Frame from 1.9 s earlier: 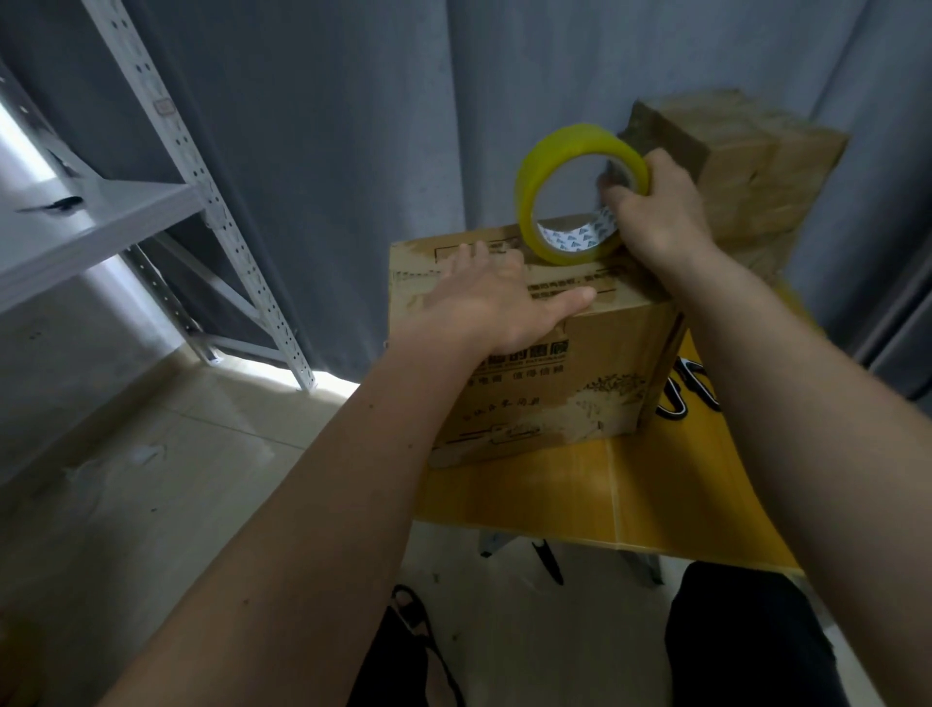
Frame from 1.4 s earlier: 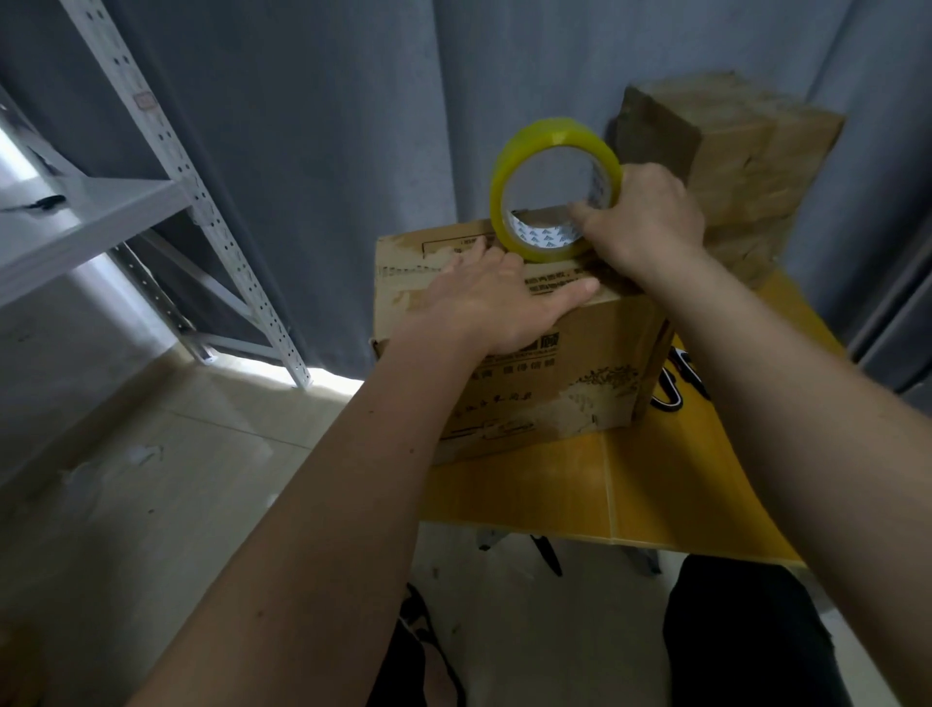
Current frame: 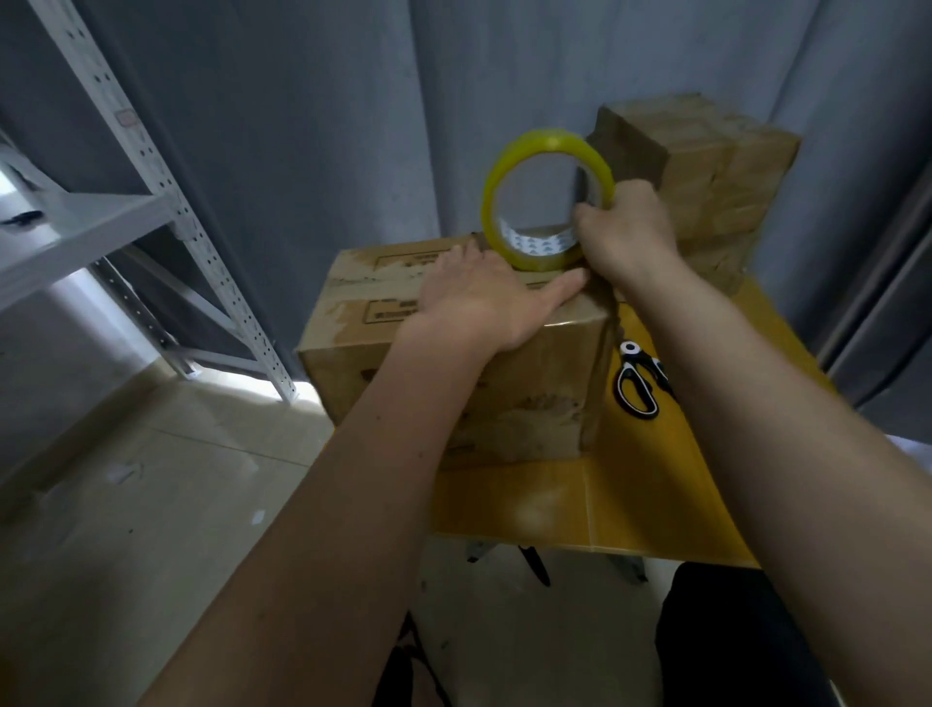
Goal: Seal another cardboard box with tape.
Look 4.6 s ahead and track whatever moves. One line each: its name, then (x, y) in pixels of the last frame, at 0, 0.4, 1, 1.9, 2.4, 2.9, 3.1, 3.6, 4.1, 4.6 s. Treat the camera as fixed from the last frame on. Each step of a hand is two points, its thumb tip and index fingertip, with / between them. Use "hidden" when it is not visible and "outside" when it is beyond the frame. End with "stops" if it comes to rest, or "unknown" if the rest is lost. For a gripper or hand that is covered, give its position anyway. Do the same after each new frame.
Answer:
printed cardboard box: (473, 357) (454, 359) (455, 353) (459, 356) (459, 352) (451, 341) (449, 339) (448, 355) (444, 366) (439, 369)
yellow tape roll: (548, 200) (525, 209) (587, 197) (608, 194) (631, 211) (641, 272) (641, 271) (649, 263) (638, 231) (634, 243)
left hand: (580, 273)/(494, 240) (566, 298)/(470, 251) (569, 297)/(475, 249) (609, 322)/(510, 251) (623, 314)/(541, 244) (633, 335)/(582, 244) (601, 374)/(587, 238) (615, 354)/(579, 246) (630, 371)/(566, 271) (627, 357)/(560, 267)
right hand: (583, 202)/(590, 214) (557, 194)/(578, 206) (630, 187)/(650, 155) (631, 186)/(622, 202) (646, 215)/(643, 216) (614, 288)/(595, 299) (597, 294)/(570, 300) (617, 302)/(600, 302) (628, 258)/(624, 261) (607, 282)/(583, 290)

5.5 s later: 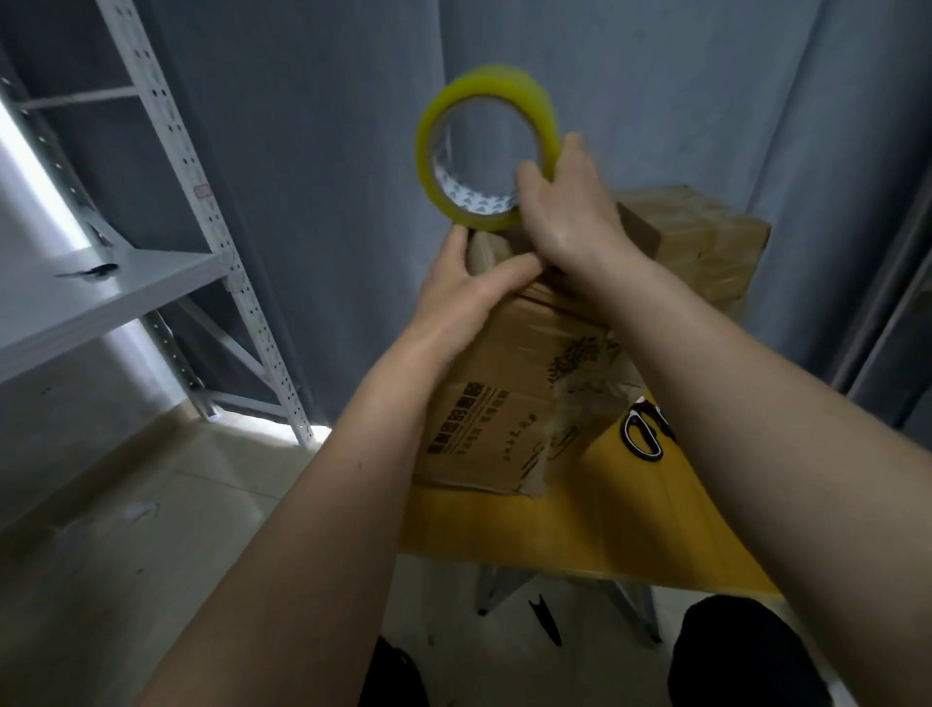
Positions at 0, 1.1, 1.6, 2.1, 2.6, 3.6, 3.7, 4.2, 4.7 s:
printed cardboard box: (521, 376) (493, 378) (495, 379) (497, 373) (494, 373) (480, 374) (477, 359) (495, 381) (497, 397)
yellow tape roll: (488, 149) (510, 218) (496, 225) (564, 224) (637, 228) (613, 292) (616, 275) (506, 283) (470, 298)
left hand: (543, 261)/(507, 222) (438, 277)/(421, 256) (470, 281)/(445, 268) (532, 283)/(462, 266) (534, 288)/(503, 245) (448, 268)/(381, 276) (436, 264)/(376, 261) (456, 413)/(395, 404) (497, 382)/(458, 333)
right hand: (529, 156)/(550, 154) (518, 213)/(527, 228) (526, 202)/(545, 208) (558, 247)/(567, 238) (653, 215)/(643, 213) (567, 308)/(534, 328) (571, 292)/(535, 314) (511, 277)/(499, 296) (478, 296)/(473, 305)

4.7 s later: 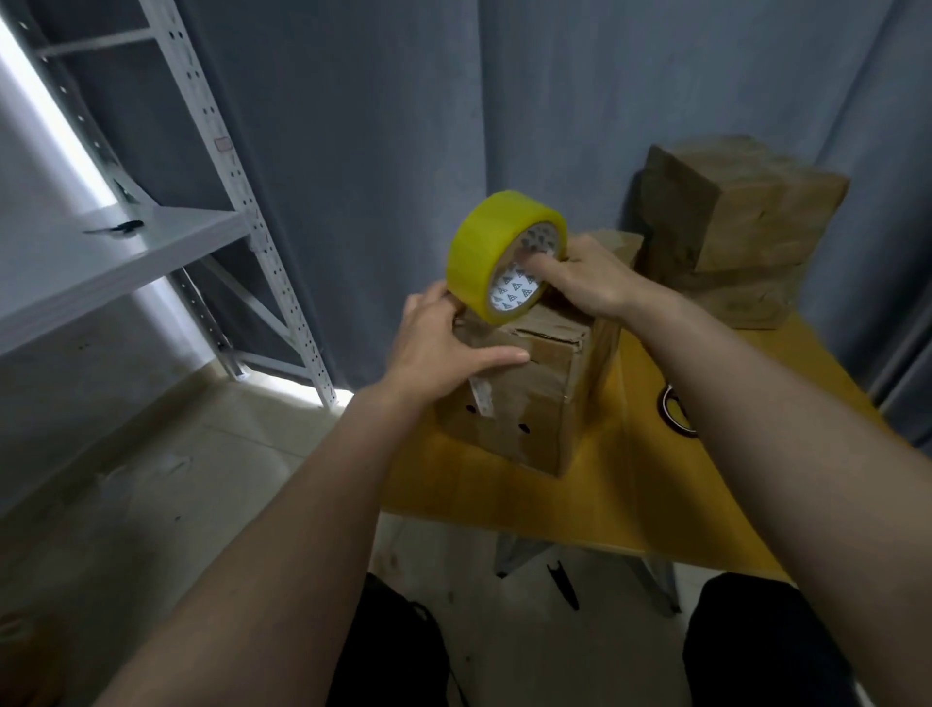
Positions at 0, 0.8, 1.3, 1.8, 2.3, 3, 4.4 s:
printed cardboard box: (532, 364) (572, 347) (598, 348) (652, 355) stops
yellow tape roll: (507, 257) (571, 241) (547, 239) (561, 240) (564, 236) (579, 233) (551, 213)
black and white scissors: (673, 408) (673, 408) (673, 408) (687, 385) (689, 391) (786, 290) (818, 308)
left hand: (534, 348)/(491, 295) (582, 336)/(540, 310) (567, 297)/(513, 255) (587, 292)/(551, 292) (593, 303)/(563, 290) (585, 318)/(576, 283) (595, 279)/(571, 251)
right hand: (515, 255)/(509, 265) (564, 239)/(559, 224) (677, 244)/(673, 225) (670, 406)/(683, 397) (685, 409)/(694, 399) (676, 338)/(700, 327) (735, 343)/(755, 308)

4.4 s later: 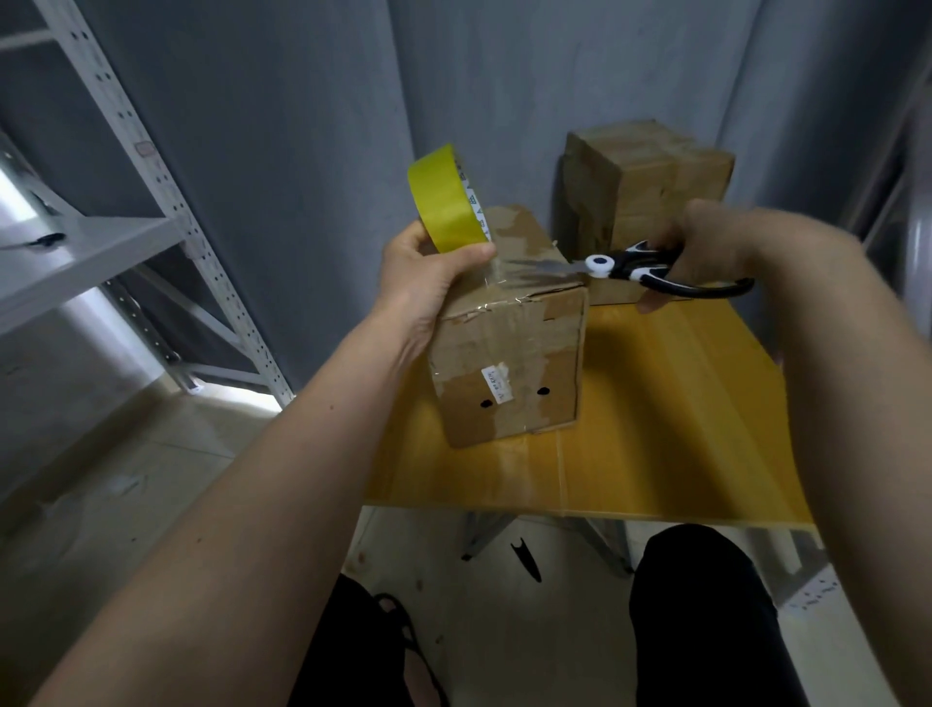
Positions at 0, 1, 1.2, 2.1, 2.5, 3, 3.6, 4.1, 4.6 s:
yellow tape roll: (449, 200) (439, 198) (426, 197) (420, 208) (412, 212) (413, 211) (411, 215) (619, 290) (613, 361)
black and white scissors: (623, 265) (564, 266) (560, 274) (584, 210) (496, 237) (498, 233) (589, 199) (651, 379) hidden
left hand: (495, 260)/(473, 235) (491, 257)/(462, 230) (484, 254)/(457, 230) (480, 245)/(451, 235) (473, 249)/(456, 240) (473, 247)/(456, 239) (471, 251)/(451, 234) (636, 355)/(631, 322) (636, 429)/(622, 378)
right hand: (627, 311)/(644, 278) (578, 304)/(593, 282) (563, 308)/(590, 285) (548, 243)/(605, 248) (480, 254)/(536, 226) (482, 251)/(540, 228) (569, 224)/(608, 235) (643, 392)/(675, 393) (625, 351)/(599, 333)

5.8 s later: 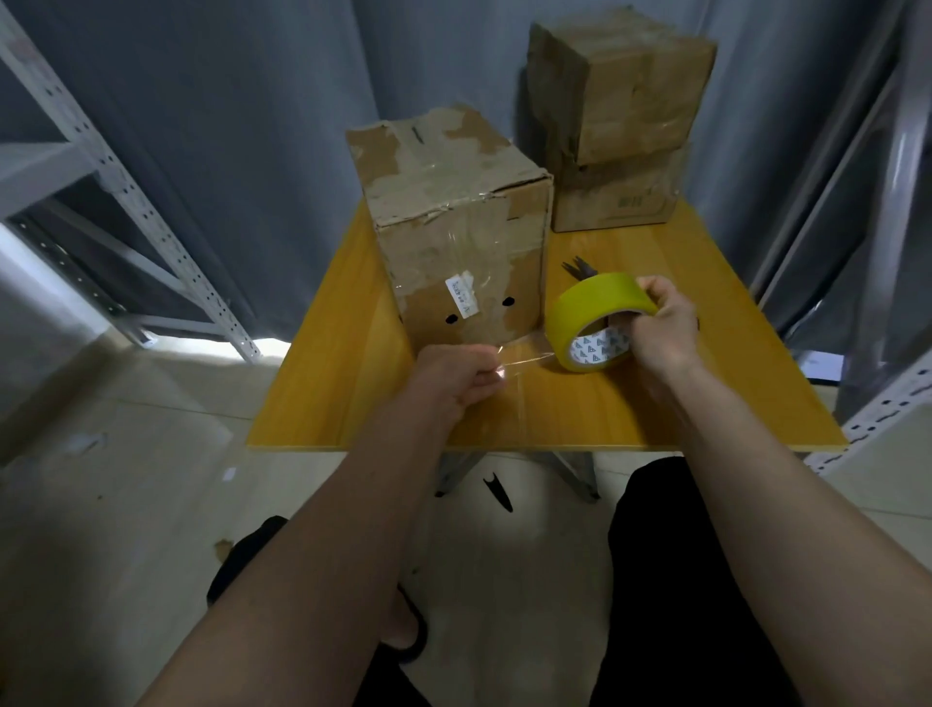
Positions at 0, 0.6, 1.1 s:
yellow tape roll: (599, 321) (585, 332) (565, 334)
left hand: (501, 367)/(500, 364) (493, 369)/(485, 358) (537, 415)/(518, 377)
right hand: (621, 323)/(621, 293) (610, 330)/(603, 309) (598, 348)/(607, 311)

